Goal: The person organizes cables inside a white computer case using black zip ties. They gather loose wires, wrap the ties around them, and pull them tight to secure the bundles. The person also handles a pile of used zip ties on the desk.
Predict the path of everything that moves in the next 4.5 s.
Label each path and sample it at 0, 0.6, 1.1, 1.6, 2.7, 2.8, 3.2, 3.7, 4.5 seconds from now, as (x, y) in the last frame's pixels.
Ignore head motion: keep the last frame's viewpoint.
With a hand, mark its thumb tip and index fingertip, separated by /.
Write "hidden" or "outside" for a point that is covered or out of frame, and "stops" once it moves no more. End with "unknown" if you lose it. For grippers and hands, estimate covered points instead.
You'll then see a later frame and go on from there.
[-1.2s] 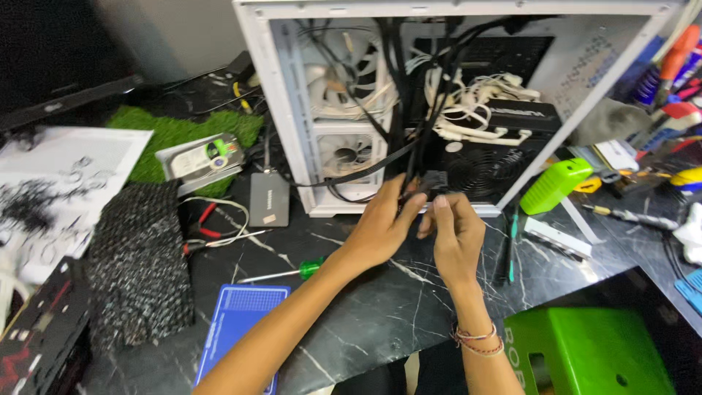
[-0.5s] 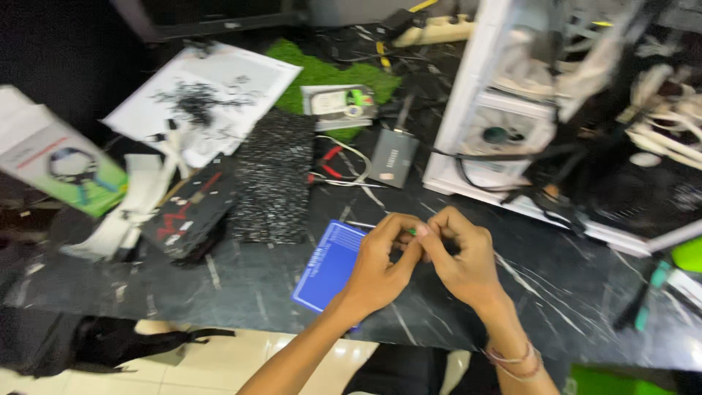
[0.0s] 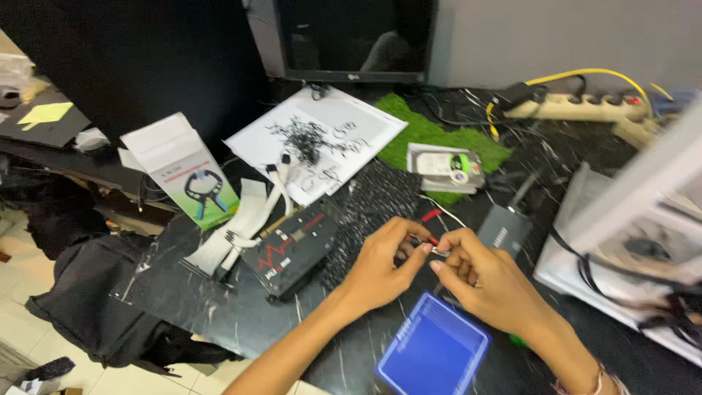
black zip tie: hidden hidden hidden (314, 163) (448, 240) (490, 253) (473, 268) (319, 169) hidden
left hand: (427, 247)/(427, 240) (320, 166)/(322, 165) (305, 187)/(309, 174) (306, 174)/(308, 169) (440, 247)/(451, 238) (463, 275)/(492, 262) (471, 280)/(471, 272) (315, 172)/(318, 168) (318, 174)/(312, 156)
right hand: (436, 270)/(443, 257) (347, 151)/(348, 153) (323, 169)/(320, 160) (328, 167)/(320, 162) (459, 240)/(463, 248) (492, 259)/(505, 266) (476, 270)/(485, 285) (340, 155)/(336, 160) (319, 160)/(321, 162)

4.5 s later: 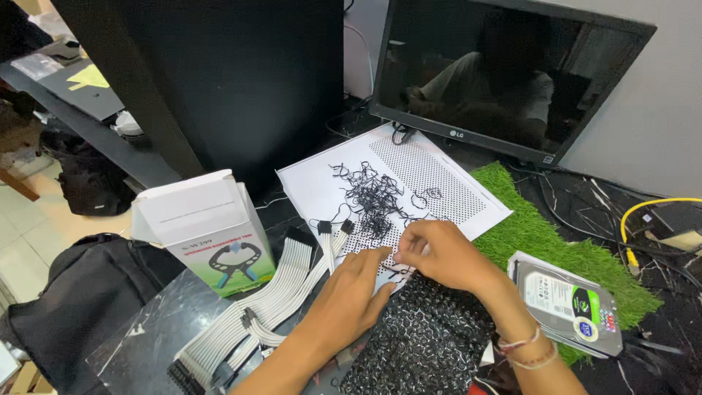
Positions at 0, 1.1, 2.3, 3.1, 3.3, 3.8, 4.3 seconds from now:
black zip tie: (395, 267) outside outside outside outside outside outside
left hand: (392, 286)/(389, 255) outside outside outside outside outside outside
right hand: (395, 259)/(398, 262) outside outside outside outside outside outside

